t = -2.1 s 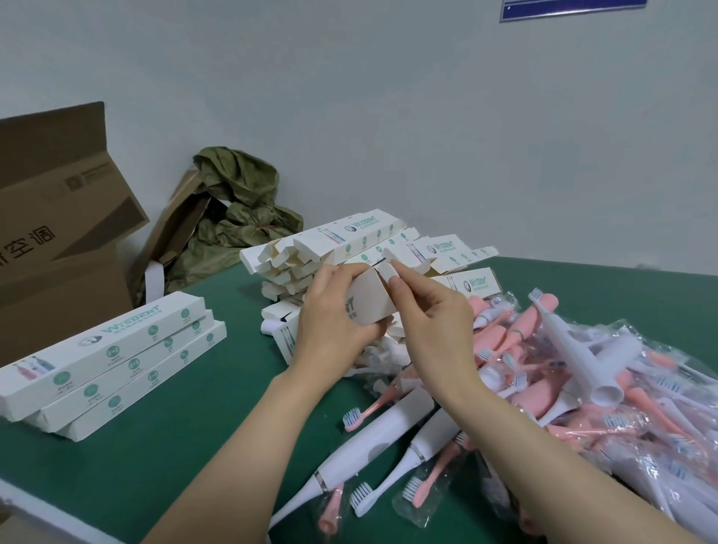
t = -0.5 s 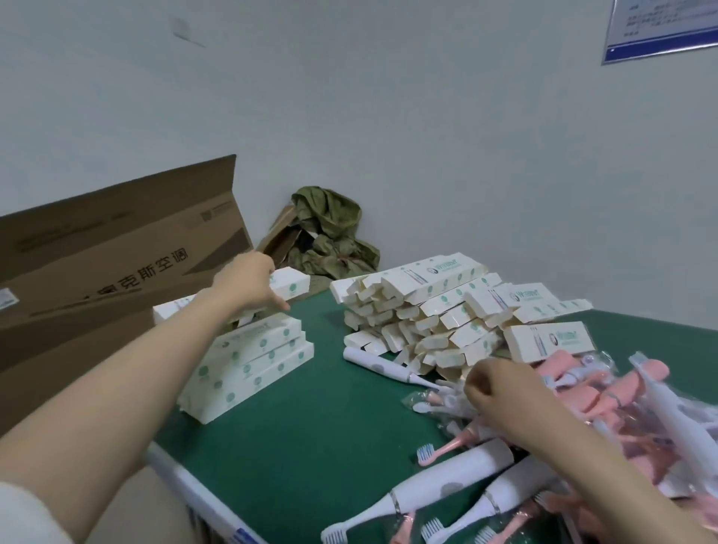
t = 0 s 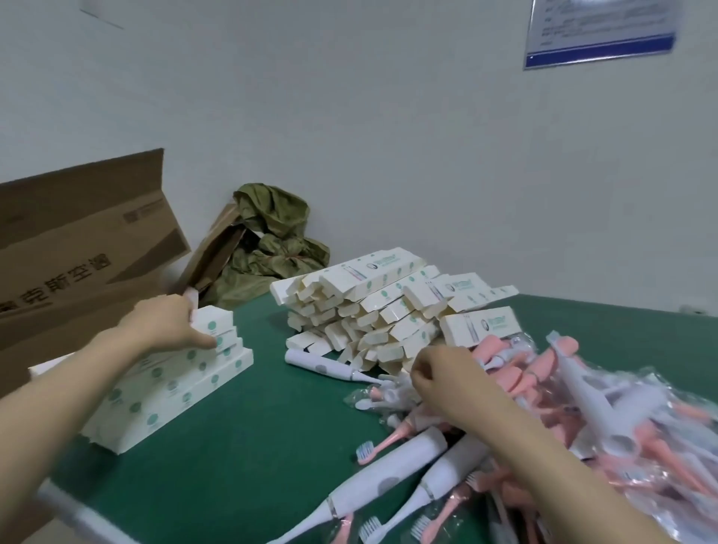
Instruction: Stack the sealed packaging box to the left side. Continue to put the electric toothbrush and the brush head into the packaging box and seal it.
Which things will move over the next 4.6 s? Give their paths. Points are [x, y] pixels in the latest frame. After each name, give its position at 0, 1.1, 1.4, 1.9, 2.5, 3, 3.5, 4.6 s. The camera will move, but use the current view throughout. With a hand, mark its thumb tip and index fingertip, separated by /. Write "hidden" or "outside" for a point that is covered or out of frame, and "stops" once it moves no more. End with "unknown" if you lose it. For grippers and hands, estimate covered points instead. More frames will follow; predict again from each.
white toothbrush box: [140, 347] [168, 341] stops
white toothbrush box: [371, 273] [362, 292] [400, 310] [382, 336] [331, 273] [403, 313] [372, 333] [333, 338]
left hand: [214, 342]/[186, 321] [441, 274]/[417, 244] [467, 330]/[439, 251] [439, 336]/[417, 289] [336, 262]/[286, 234] [371, 289]/[331, 255] [411, 346]/[412, 298] [381, 321]/[373, 281]
right hand: [415, 365]/[416, 382] [457, 255]/[431, 248] [456, 260]/[440, 240] [430, 292]/[417, 256] [451, 277]/[439, 298] [453, 297]/[479, 294] [451, 305]/[437, 313] [411, 467]/[404, 446]

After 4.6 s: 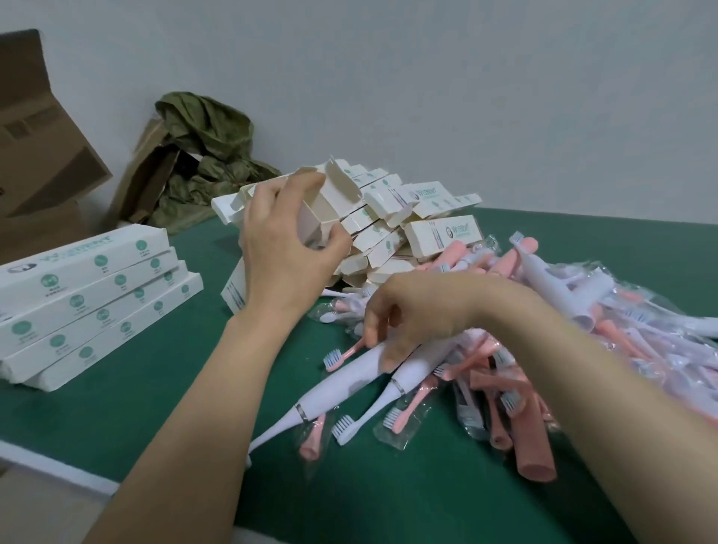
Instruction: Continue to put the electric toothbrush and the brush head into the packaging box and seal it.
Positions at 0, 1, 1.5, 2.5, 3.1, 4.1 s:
white toothbrush box: [280, 247] [257, 281] [267, 267] [277, 265] [303, 265] [278, 262]
white electric toothbrush: [333, 389] [438, 148] [353, 207] hidden hidden hidden
wrapped white brush head: hidden hidden hidden [393, 201] [373, 222] hidden
left hand: [335, 222]/[323, 177] [341, 248]/[329, 204] [345, 243]/[330, 196] [351, 244]/[332, 190] [378, 266]/[363, 207] [354, 237]/[332, 182]
right hand: [374, 368]/[366, 350] [476, 135]/[485, 121] [381, 200]/[394, 171] [376, 197]/[378, 206] [387, 206]/[376, 219] [320, 189]/[334, 227]

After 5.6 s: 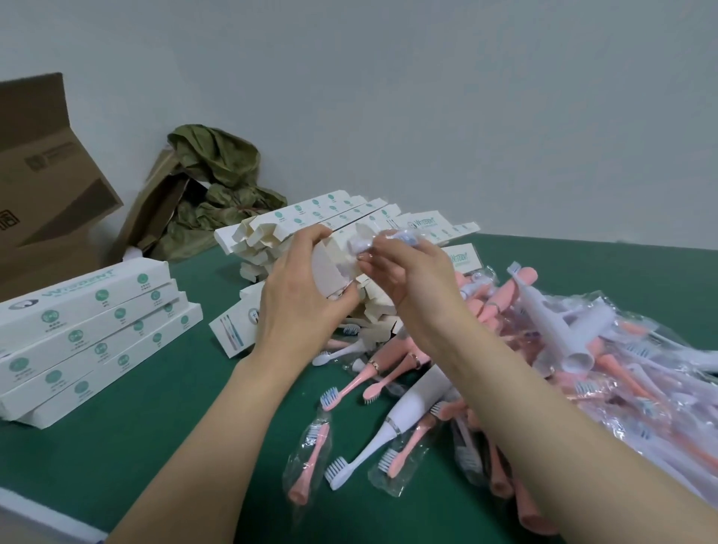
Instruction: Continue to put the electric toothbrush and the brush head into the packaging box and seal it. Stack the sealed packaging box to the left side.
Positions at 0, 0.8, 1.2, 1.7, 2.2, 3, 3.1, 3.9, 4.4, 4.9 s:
white toothbrush box: [283, 298] [287, 302] [280, 305] [284, 295] [267, 287] [276, 280] [275, 278] [283, 258] [34, 268] [4, 283]
wrapped white brush head: [381, 240] [361, 255] hidden hidden hidden hidden hidden hidden hidden hidden
left hand: [355, 284]/[332, 232] [368, 302]/[353, 244] [369, 293]/[352, 238] [383, 302]/[366, 224] [367, 274]/[347, 234] [358, 277]/[336, 233] [355, 275]/[335, 231] [366, 275]/[339, 215] [126, 285]/[97, 261] [126, 287]/[84, 247]
right hand: [370, 242]/[372, 242] [357, 269]/[351, 273] [357, 256]/[348, 255] [384, 241]/[398, 272] [365, 225]/[367, 262] [349, 253]/[350, 218] [346, 252]/[351, 219] [410, 211]/[392, 235] [378, 299]/[389, 321] [372, 304]/[383, 324]

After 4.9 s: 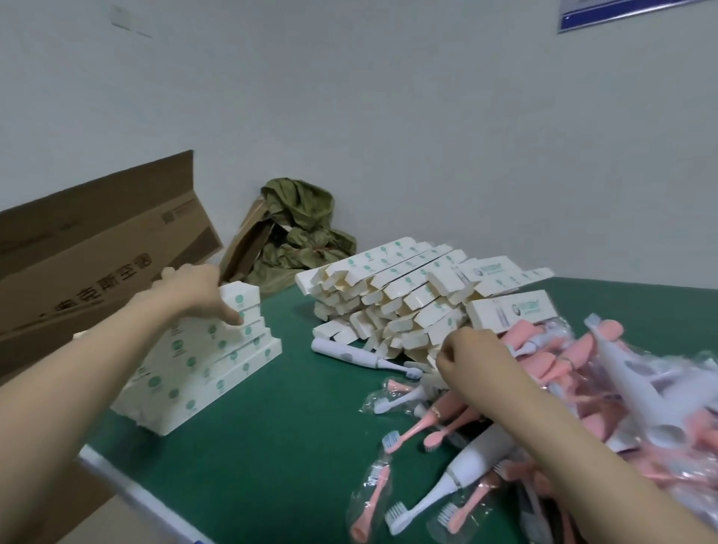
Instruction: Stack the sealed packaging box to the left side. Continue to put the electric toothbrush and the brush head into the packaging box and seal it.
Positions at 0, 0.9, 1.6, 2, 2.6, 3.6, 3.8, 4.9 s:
white toothbrush box: [174, 316] [219, 304] stops
white toothbrush box: [471, 274] [497, 257] [502, 267] [461, 221] [460, 251] [434, 283] [429, 284] [436, 251]
left hand: [241, 320]/[215, 287] [490, 266]/[485, 248] [489, 330]/[452, 253] [488, 261]/[461, 201] [524, 254]/[510, 209] [491, 290]/[467, 232] [489, 285]/[457, 229] [385, 236]/[344, 221]
right hand: [445, 349]/[456, 370] [542, 311]/[543, 326] [500, 268]/[486, 265] [520, 245]/[518, 272] [507, 212]/[485, 189] [480, 258]/[468, 219] [477, 251]/[468, 218] [510, 280]/[494, 298]

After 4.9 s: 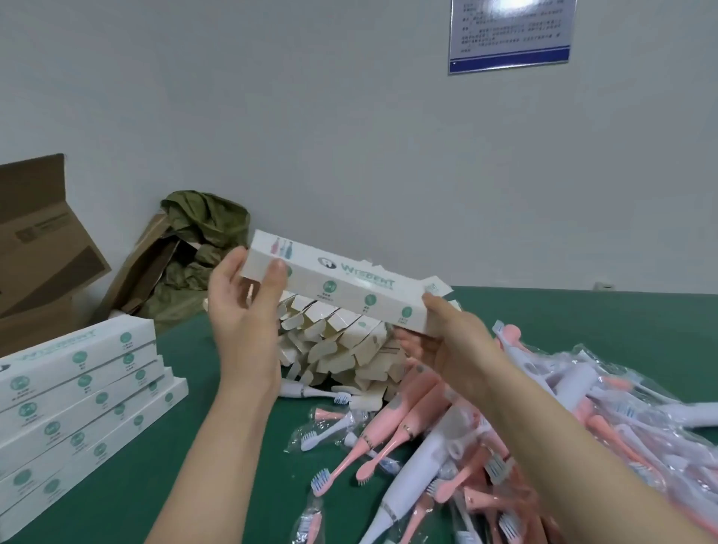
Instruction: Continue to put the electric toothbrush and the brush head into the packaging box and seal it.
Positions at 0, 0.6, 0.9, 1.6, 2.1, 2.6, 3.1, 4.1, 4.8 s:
white toothbrush box: [342, 282] [339, 327] [325, 340] [305, 362] [302, 360] [296, 381] [301, 375] [297, 343] [308, 372]
pink electric toothbrush: [381, 425] [381, 425] [381, 425] [384, 427] [380, 417] [469, 286] [429, 279] hidden hidden
wrapped pink brush head: [330, 415] [330, 415] [330, 415] [330, 415] [330, 415] hidden hidden [341, 415] [392, 302]
left hand: [290, 262]/[244, 245] [392, 327]/[385, 307] [371, 299]/[369, 301] [367, 340]/[361, 303] [361, 332]/[352, 298] [370, 347]/[356, 303] [376, 340]/[361, 301] [349, 319]/[331, 286] [380, 348]/[372, 306]
right hand: [416, 300]/[404, 318] [401, 286]/[391, 314] [383, 297]/[366, 309] [429, 365]/[402, 380] [421, 372]/[394, 376] [522, 226]/[527, 220] [485, 231]/[496, 229] [355, 407]/[356, 408] [419, 297]/[401, 305]

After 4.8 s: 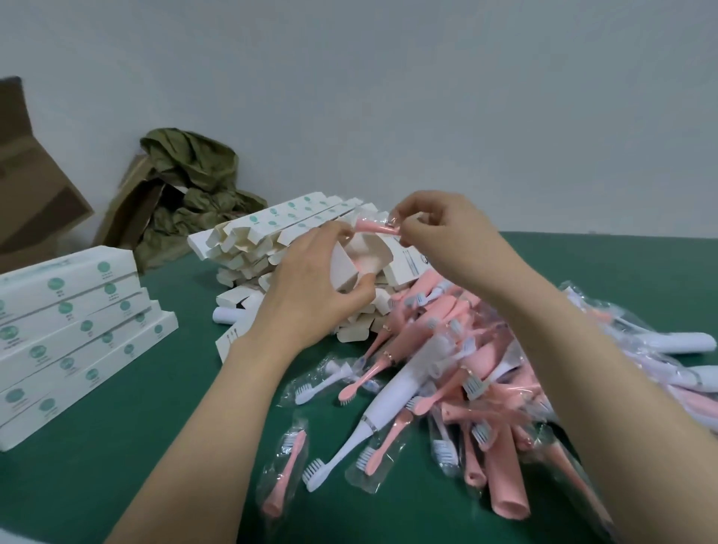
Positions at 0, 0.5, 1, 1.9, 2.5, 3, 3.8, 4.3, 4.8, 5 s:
white toothbrush box: [292, 297] [299, 302] [295, 299] [274, 309] [309, 299] [313, 289] [323, 280] [313, 267] [323, 270] [330, 272]
wrapped pink brush head: [378, 227] [372, 251] [354, 245] hidden hidden hidden hidden hidden hidden hidden
wrapped pink brush head: [285, 472] [285, 472] [285, 472] [294, 408] [378, 256] [362, 234] hidden hidden hidden hidden
left hand: [365, 274]/[359, 233] [383, 286]/[362, 232] [376, 284]/[352, 228] [355, 289]/[333, 231] [383, 295]/[361, 230] [385, 289]/[362, 222] [388, 279]/[353, 205] [365, 233]/[347, 220] [387, 271]/[344, 212] [385, 283]/[355, 245]
right hand: [407, 220]/[387, 228] [401, 225]/[372, 226] [364, 237]/[367, 233] [303, 407]/[310, 406] [393, 251]/[393, 257] [365, 230]/[371, 211] [378, 226]/[381, 250] [345, 212]/[314, 211] [371, 230]/[348, 197] [384, 237]/[368, 204]

